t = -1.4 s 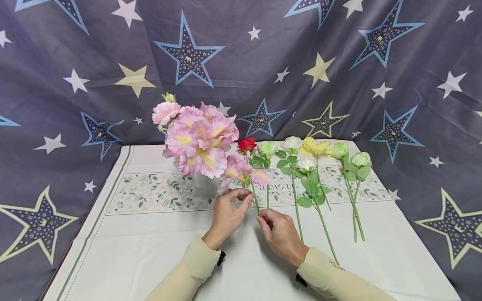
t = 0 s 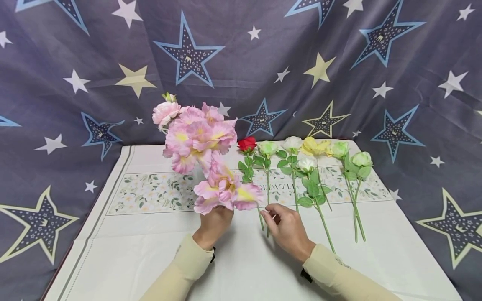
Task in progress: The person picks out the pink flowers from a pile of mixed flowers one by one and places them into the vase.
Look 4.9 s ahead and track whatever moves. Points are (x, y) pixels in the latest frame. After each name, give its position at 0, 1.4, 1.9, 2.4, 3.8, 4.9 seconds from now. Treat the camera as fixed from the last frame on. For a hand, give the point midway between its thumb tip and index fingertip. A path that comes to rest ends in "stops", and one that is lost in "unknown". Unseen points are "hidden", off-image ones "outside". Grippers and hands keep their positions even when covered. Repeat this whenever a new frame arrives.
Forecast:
pink iris flower: (224, 191) hidden hidden hidden (194, 149) (196, 153)
right hand: (257, 211) (262, 209) (263, 209) (263, 209) (265, 210) (271, 205)

